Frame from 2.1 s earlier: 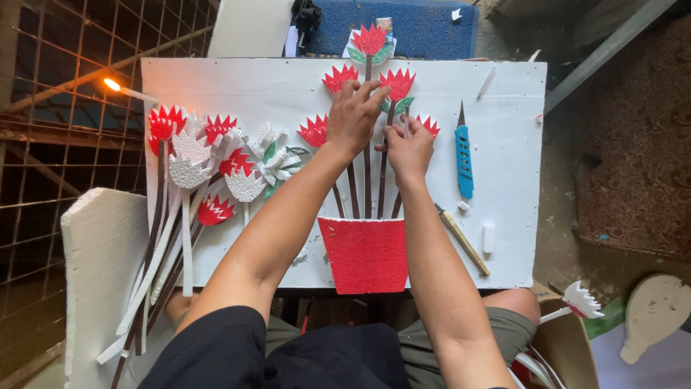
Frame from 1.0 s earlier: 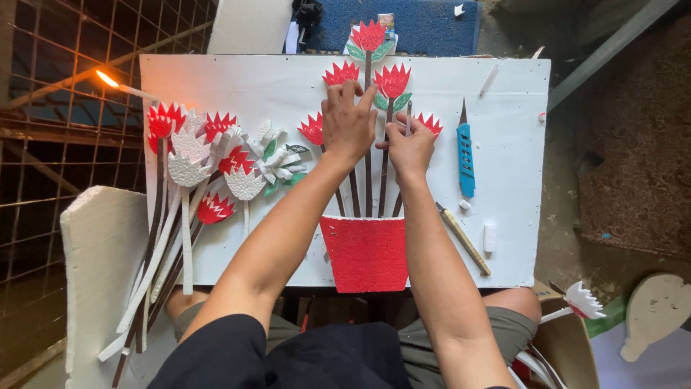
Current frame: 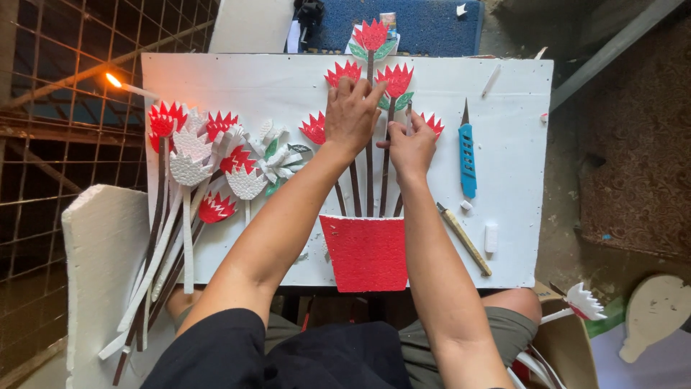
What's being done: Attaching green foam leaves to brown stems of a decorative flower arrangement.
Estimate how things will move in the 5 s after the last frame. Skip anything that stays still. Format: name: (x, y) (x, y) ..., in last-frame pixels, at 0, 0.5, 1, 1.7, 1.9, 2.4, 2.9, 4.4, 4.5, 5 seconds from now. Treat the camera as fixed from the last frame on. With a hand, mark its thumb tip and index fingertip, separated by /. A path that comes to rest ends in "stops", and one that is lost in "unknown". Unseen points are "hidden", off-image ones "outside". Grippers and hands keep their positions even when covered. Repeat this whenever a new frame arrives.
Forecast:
thin translucent glue stick: (409, 119) (456, 164) (514, 190) (492, 190) stops
gold-handled craft knife: (464, 239) (464, 239) (464, 239) (464, 239) (464, 239) (455, 231) (456, 226) (332, 262) (329, 261) (300, 258)
left hand: (375, 107)/(384, 85) (319, 209)/(318, 192) (261, 304)/(262, 285) (310, 205)/(307, 191) (311, 204)/(308, 189) (300, 189)/(301, 179) (301, 186)/(299, 175) (285, 252)/(283, 228) (286, 253)/(282, 228) (285, 254)/(288, 236)
right hand: (393, 125)/(409, 111) (465, 150)/(460, 136) (508, 206)/(511, 195) (483, 240)/(491, 229) (468, 260)/(474, 249) (448, 248)/(453, 234) (458, 247)/(459, 231) (331, 273)/(326, 259) (326, 272)/(322, 259) (293, 270)/(292, 256)

